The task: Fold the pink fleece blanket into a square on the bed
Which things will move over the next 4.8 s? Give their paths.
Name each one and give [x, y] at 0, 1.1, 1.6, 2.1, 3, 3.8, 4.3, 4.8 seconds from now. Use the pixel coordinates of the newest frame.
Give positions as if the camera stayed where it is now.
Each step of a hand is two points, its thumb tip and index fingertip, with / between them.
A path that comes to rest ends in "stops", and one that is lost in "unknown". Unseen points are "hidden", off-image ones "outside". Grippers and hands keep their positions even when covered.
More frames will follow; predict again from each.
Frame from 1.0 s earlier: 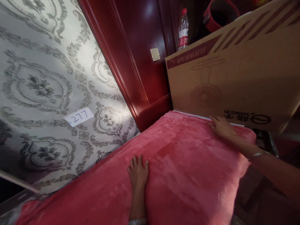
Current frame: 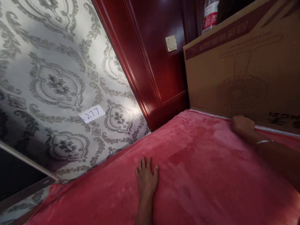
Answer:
pink fleece blanket: [171, 178] [168, 206] stops
left hand: [154, 167]/[149, 159] [156, 169]/[149, 160] outside/[107, 217] outside/[111, 223] outside/[112, 223] outside outside outside
right hand: [233, 120]/[233, 123] [199, 159]/[193, 146] [201, 161]/[196, 146] [186, 206]/[178, 181] [188, 208]/[179, 179] [189, 206]/[180, 178] [189, 206]/[179, 179] [187, 208]/[179, 179]

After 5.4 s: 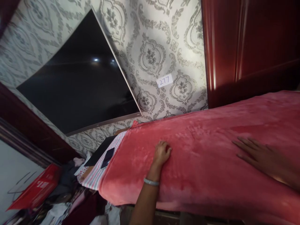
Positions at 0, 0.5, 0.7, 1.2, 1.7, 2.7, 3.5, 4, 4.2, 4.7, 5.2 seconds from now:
pink fleece blanket: [199, 159] [192, 158] [191, 155] [195, 159] [195, 157] [193, 158] [189, 160] [191, 157] [190, 156] [193, 158] [202, 162]
left hand: [170, 149]/[170, 148] [173, 152]/[172, 150] [170, 150]/[171, 148] [168, 148]/[171, 147] [175, 149]/[175, 146] [173, 146]/[174, 148] [149, 153]/[150, 147] [153, 152]/[155, 150] [149, 147]/[152, 148] [146, 142]/[146, 146] [154, 158]/[153, 160]
right hand: [238, 154]/[232, 142] [191, 145]/[189, 144] [188, 146]/[187, 146] [189, 144]/[190, 149] [188, 142]/[189, 146] [187, 145]/[189, 149] [188, 145]/[190, 146] [189, 144]/[190, 145] [190, 144]/[190, 144] [192, 140]/[191, 141] [209, 149]/[206, 149]

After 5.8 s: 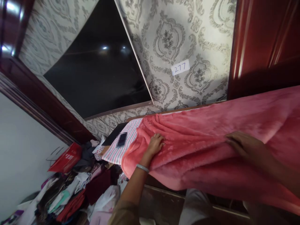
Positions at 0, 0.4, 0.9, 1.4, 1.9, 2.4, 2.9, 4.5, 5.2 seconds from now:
pink fleece blanket: [220, 150] [220, 148] [219, 145] [233, 143] [264, 143] [246, 143] [242, 143] [230, 152] [231, 150]
left hand: [163, 144]/[165, 141] [152, 131]/[155, 132] [157, 132]/[154, 133] [151, 127]/[151, 130] [203, 127]/[205, 129] [190, 119]/[190, 124] [189, 120]/[190, 124] [240, 140]/[242, 136] [231, 129]/[228, 135]
right hand: [227, 140]/[224, 140] [220, 136]/[219, 137] [222, 123]/[219, 124] [210, 125]/[208, 128] [216, 123]/[213, 125] [284, 126]/[278, 114] [284, 126]/[274, 126] [257, 135]/[256, 143] outside

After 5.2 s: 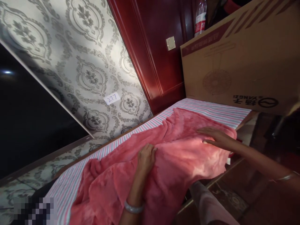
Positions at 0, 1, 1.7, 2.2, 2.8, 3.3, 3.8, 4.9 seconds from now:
pink fleece blanket: [162, 164] [173, 167] [172, 167] [156, 141] [156, 139] [146, 148] [142, 152] [145, 150]
left hand: [154, 148]/[155, 153] [159, 165]/[160, 157] [123, 200]/[127, 195] outside/[3, 159] [95, 132]/[98, 131] [131, 166]/[134, 160] [133, 172]/[136, 164] [130, 173]/[132, 164]

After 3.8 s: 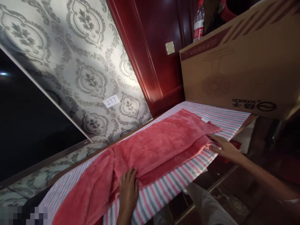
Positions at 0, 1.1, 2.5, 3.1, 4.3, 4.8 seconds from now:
pink fleece blanket: [143, 156] [145, 155] [145, 158] [137, 152] [152, 149] [148, 152]
left hand: [134, 179]/[136, 170] [130, 180]/[133, 170] [139, 182]/[140, 180] [127, 176]/[131, 173] [148, 179]/[154, 172] [147, 179]/[151, 170]
right hand: [208, 144]/[205, 136] [214, 121]/[217, 126] unknown

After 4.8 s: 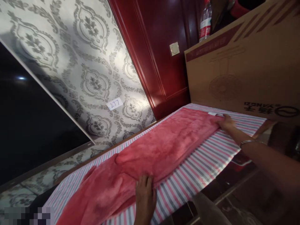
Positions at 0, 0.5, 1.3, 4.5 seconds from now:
left hand: [148, 186]/[153, 177] [152, 188]/[157, 181] [153, 184]/[156, 181] [155, 183]/[159, 177]
right hand: [216, 120]/[220, 115] [230, 122]/[230, 118] [233, 122]/[230, 119] [232, 122]/[237, 123]

